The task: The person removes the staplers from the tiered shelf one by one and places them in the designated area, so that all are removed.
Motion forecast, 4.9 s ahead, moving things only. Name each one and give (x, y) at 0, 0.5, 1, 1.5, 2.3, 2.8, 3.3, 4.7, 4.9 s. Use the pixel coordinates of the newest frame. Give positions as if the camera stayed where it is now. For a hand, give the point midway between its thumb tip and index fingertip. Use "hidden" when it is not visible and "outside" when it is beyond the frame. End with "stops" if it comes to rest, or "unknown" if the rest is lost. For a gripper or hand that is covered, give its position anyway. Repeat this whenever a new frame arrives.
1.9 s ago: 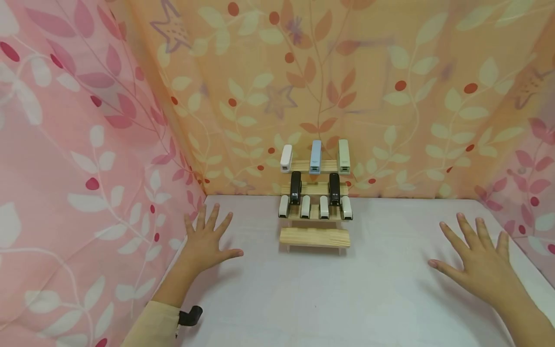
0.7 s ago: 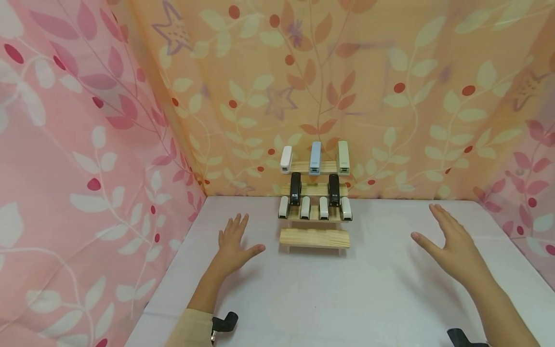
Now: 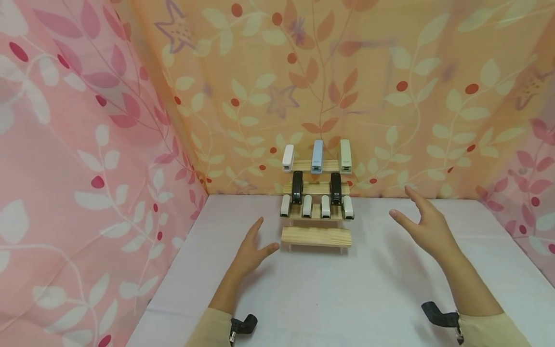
pale green stapler: (346, 155) (346, 155) (346, 155) (346, 155) (346, 156) (346, 155) (345, 156) (368, 163) (376, 168)
left hand: (268, 231) (275, 234) (282, 236) stops
right hand: (401, 200) (384, 183) (366, 169) (353, 164) (343, 161) (345, 164) (345, 166) (374, 172) (383, 178)

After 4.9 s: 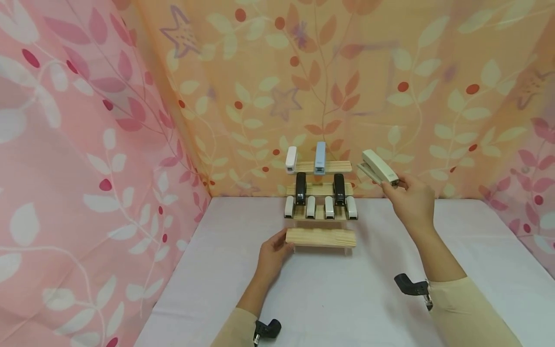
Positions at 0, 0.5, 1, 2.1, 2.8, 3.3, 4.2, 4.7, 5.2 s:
pale green stapler: (379, 168) (393, 187) (397, 201) (391, 221) (388, 226) (385, 228) stops
right hand: (387, 178) (405, 199) (407, 214) (400, 229) (395, 238) (391, 244) (392, 232) (387, 218) (373, 195)

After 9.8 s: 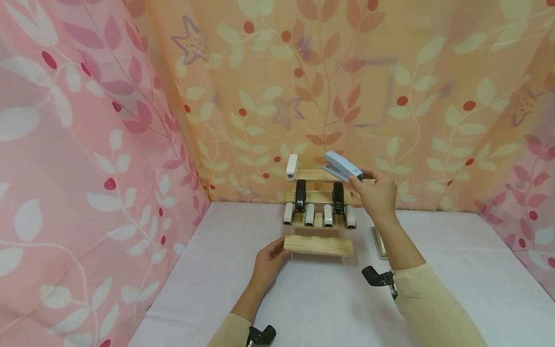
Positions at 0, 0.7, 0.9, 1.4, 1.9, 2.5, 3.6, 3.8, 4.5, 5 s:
light blue stapler: (343, 168) (379, 188) (390, 196) (407, 212) (414, 220) (412, 231) (405, 239) (404, 239) stops
right hand: (353, 173) (394, 197) (406, 206) (424, 222) (428, 230) (425, 239) (413, 253) (412, 254) (410, 256) (409, 239)

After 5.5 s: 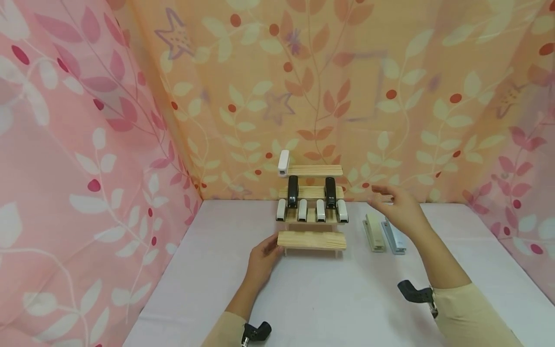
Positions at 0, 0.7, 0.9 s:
right hand: (369, 193) (311, 161) unknown

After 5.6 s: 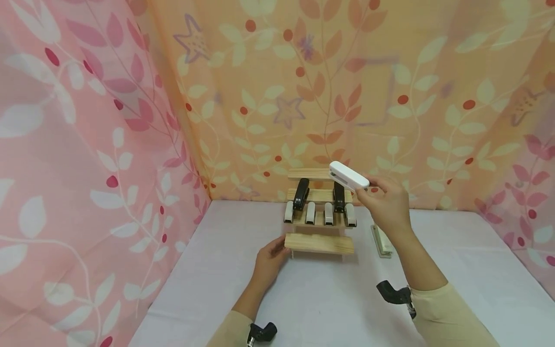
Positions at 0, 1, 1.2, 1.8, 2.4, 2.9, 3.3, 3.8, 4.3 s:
large white stapler: (349, 176) (408, 206) (418, 213) (436, 223) (432, 231) (429, 237) (428, 239) (425, 241) (424, 242)
right hand: (361, 185) (425, 216) (433, 224) (449, 232) (443, 240) (441, 244) (439, 246) (435, 248) (432, 253)

